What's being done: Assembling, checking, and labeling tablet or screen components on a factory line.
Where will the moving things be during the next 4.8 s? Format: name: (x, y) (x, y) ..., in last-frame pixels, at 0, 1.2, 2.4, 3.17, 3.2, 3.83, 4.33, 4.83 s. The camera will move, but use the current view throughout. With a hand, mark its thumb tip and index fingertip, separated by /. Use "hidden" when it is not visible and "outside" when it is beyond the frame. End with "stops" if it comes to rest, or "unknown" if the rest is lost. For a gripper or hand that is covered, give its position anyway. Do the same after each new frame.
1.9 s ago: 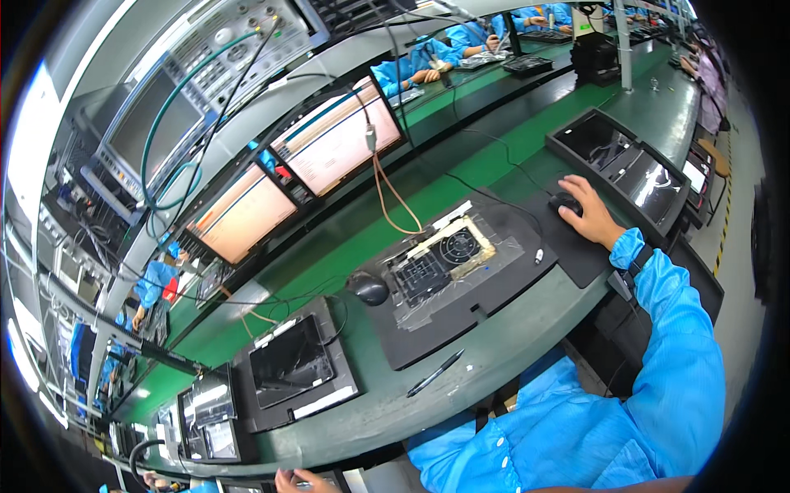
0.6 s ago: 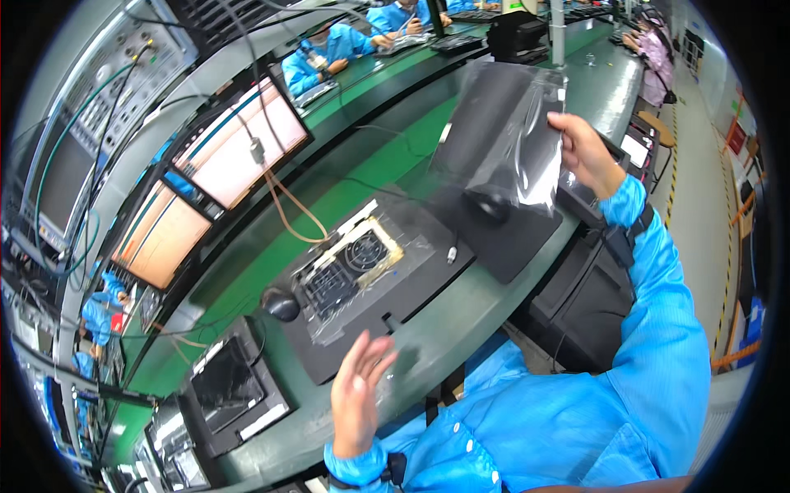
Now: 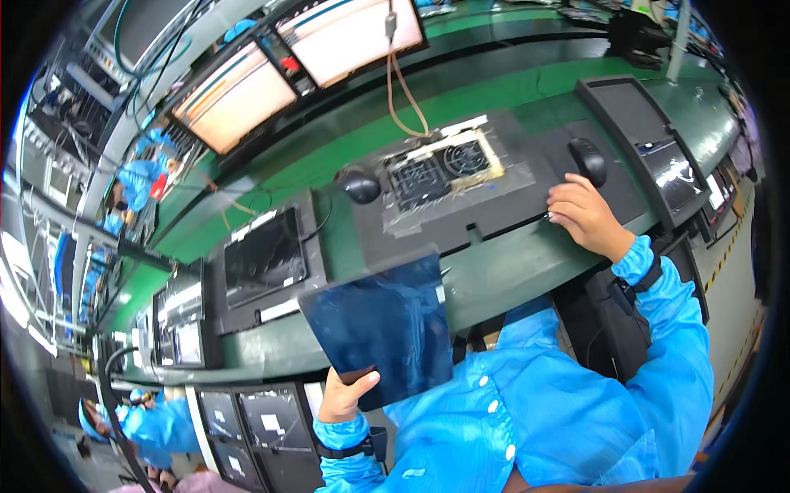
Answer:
black tablet in plastic film: (380, 328) (413, 371) (453, 172) (444, 174) stops
black cable with white plug: (548, 216) (455, 333) (517, 146) stops
left hand: (377, 375)/(374, 353) (392, 408)/(391, 392) (432, 232)/(400, 194) (339, 328)/(336, 322) (332, 330)/(330, 325) (329, 332)/(333, 333) (331, 325)/(333, 326) (297, 294)/(249, 269)
right hand: (552, 220)/(548, 209) (478, 332)/(473, 322) (511, 186)/(522, 165) (558, 362)/(561, 370) (557, 363)/(560, 371) (544, 374)/(549, 376) (541, 372)/(546, 372) (526, 368)/(530, 369)

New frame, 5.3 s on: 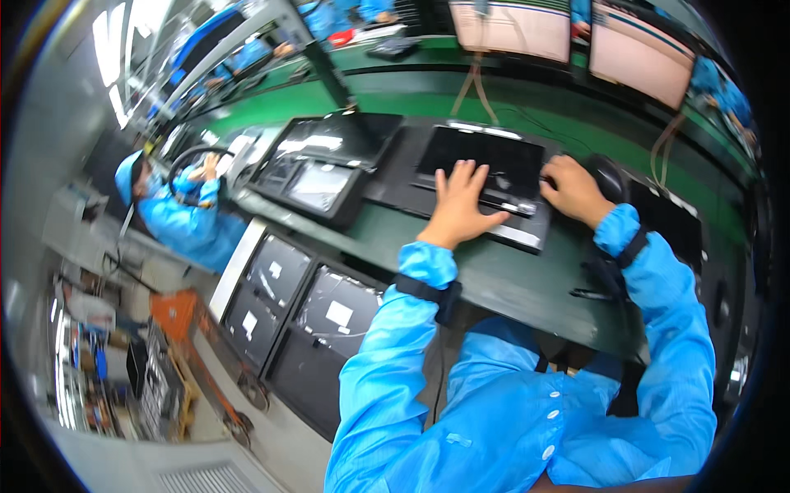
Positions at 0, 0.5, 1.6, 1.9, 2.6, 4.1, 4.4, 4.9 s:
black tablet in plastic film: (481, 168) (362, 202) (310, 383) stops
black pen: (592, 295) hidden (373, 337) (365, 330) (327, 391) (521, 291) (569, 270) (569, 270)
thin black cable with plug: (544, 181) (558, 210) stops
left hand: (502, 217)/(481, 166) (372, 238)/(368, 236) (321, 397)/(292, 387) (337, 401)/(309, 396) (346, 403)/(321, 400) (388, 347)/(359, 326) (377, 339)/(356, 323) (425, 323)/(419, 309)
right hand: (543, 187)/(546, 178) (571, 257)/(568, 229) (376, 342)/(369, 332) (358, 333)/(359, 330) (327, 397)/(325, 393) (511, 301)/(511, 276) (567, 209)/(577, 183) (569, 189)/(584, 167)

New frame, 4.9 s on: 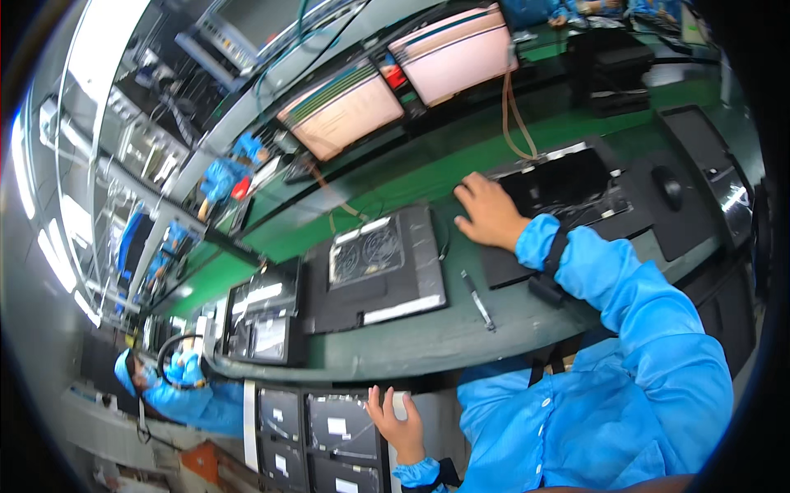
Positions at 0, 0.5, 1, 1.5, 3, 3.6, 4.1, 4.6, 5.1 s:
black tablet in plastic film: (733, 203) (733, 203) (733, 203) (725, 186) (421, 362) (365, 354) (376, 357) (369, 345) (362, 268)
thin black cable with plug: (442, 254) (442, 254) (442, 254) (442, 254) (445, 253) (409, 351) (426, 349) (419, 334) (415, 252)
left hand: (404, 397)/(392, 390) (492, 328)/(474, 298) (483, 328)/(465, 304) (487, 337)/(470, 319) (436, 386)/(428, 360) (357, 381)/(361, 370) (367, 384)/(370, 371) (367, 364)/(370, 348) (365, 270)/(375, 263)
right hand: (459, 221)/(461, 193) (523, 261)/(519, 232) (720, 232)/(730, 230) (711, 191)/(708, 162) (450, 244)/(448, 232) (433, 349)/(421, 339) (441, 350)/(434, 340) (428, 339)/(425, 325) (420, 290)/(416, 249)

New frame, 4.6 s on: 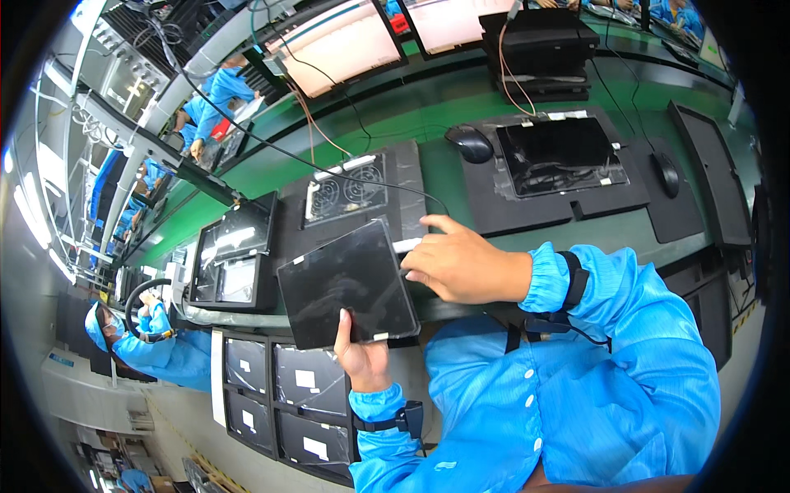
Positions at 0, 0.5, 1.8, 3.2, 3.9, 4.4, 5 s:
black tablet in plastic film: (347, 287) (345, 204) (357, 199) stops
black foam tray: (713, 175) (713, 175) (713, 175) (713, 175) (734, 167) (431, 271) (349, 406)
thin black cable with plug: (405, 274) (405, 191) (411, 186) hidden (415, 180) stops
left hand: (342, 311)/(345, 293) (344, 210)/(355, 204) (342, 249)/(313, 219) (296, 395)/(277, 389) (351, 356)/(375, 339) (277, 416)/(291, 379) (328, 459)/(312, 469)
right hand: (411, 284)/(409, 269) (403, 233)/(401, 190) (417, 195)/(416, 188) (566, 276)/(567, 262) (731, 246)/(738, 243) (586, 339)/(577, 343) (414, 391)/(403, 375)

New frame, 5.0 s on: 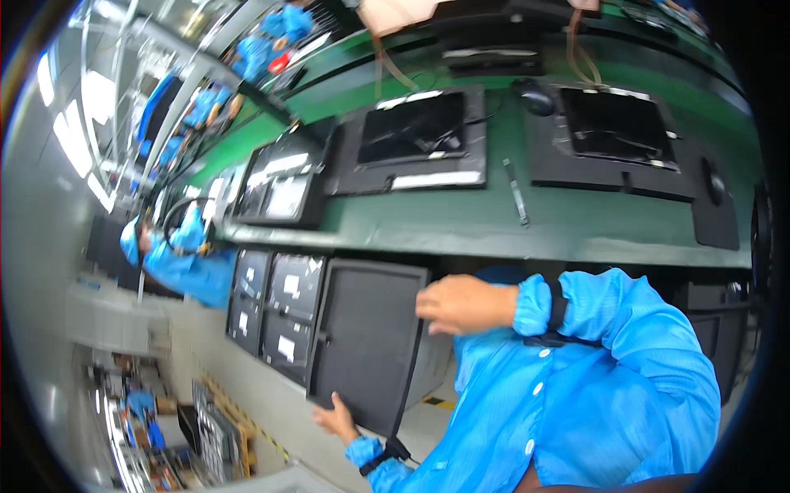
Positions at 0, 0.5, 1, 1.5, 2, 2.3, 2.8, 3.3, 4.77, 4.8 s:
black tablet in plastic film: (616, 126) (616, 126) (616, 126) (616, 126) (616, 126) (616, 126) (616, 126) (626, 121) (383, 291) (383, 291)
black foam tray: (365, 345) (364, 292) stops
black cable with white plug: (671, 134) (671, 134) (671, 134) (671, 134) (671, 134) (671, 134) (664, 136) (688, 121) (686, 151) (686, 151)
flat black tablet case: outside outside (520, 5) outside outside outside stops
left hand: (333, 396)/(315, 403) (447, 245)/(443, 232) (451, 205)/(450, 199) (449, 204)/(450, 199) (457, 204)/(458, 200) (439, 202)/(439, 200) (622, 198)/(607, 153) (611, 151)/(622, 123) (532, 234)/(533, 226) (537, 233)/(538, 224)
right hand: (436, 332)/(428, 313) (531, 58)/(531, 18) (537, 36)/(541, 23) (540, 22)/(542, 11) (440, 16)/(435, 4) (561, 129)/(565, 120) (657, 148)/(652, 137) (679, 128)/(676, 114) (697, 177)/(706, 162) (696, 180)/(705, 164)

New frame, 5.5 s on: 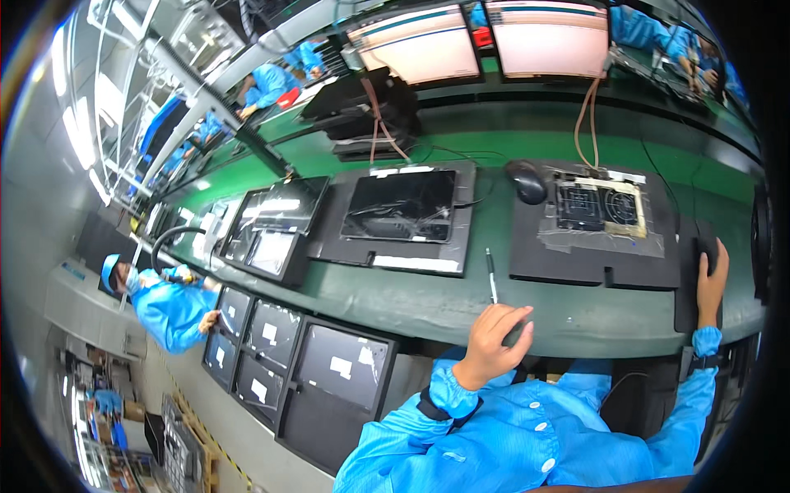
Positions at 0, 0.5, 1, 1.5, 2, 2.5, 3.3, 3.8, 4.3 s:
glossy black tablet: (288, 205) (288, 205) (288, 210) (301, 220) (323, 238) (432, 268) (487, 271) (493, 275) (564, 238)
black cable with white plug: (676, 239) (676, 239) (676, 239) (676, 239) (676, 239) (668, 239) (571, 285) (567, 299) (640, 248)
left hand: (524, 325)/(523, 310) (265, 235)/(266, 237) (270, 237)/(262, 225) (284, 206)/(282, 196) (302, 258)/(308, 249) (397, 310)/(407, 292) (427, 295)/(437, 287) (438, 300)/(449, 287) (531, 278)/(547, 264)
right hand: (707, 253)/(717, 237) (715, 257)/(722, 243) (675, 315)/(687, 294) (616, 359)/(623, 348) (644, 309)/(649, 291) (665, 245)/(668, 233) (567, 301)/(572, 287) (564, 310)/(565, 295) (625, 268)/(611, 247)

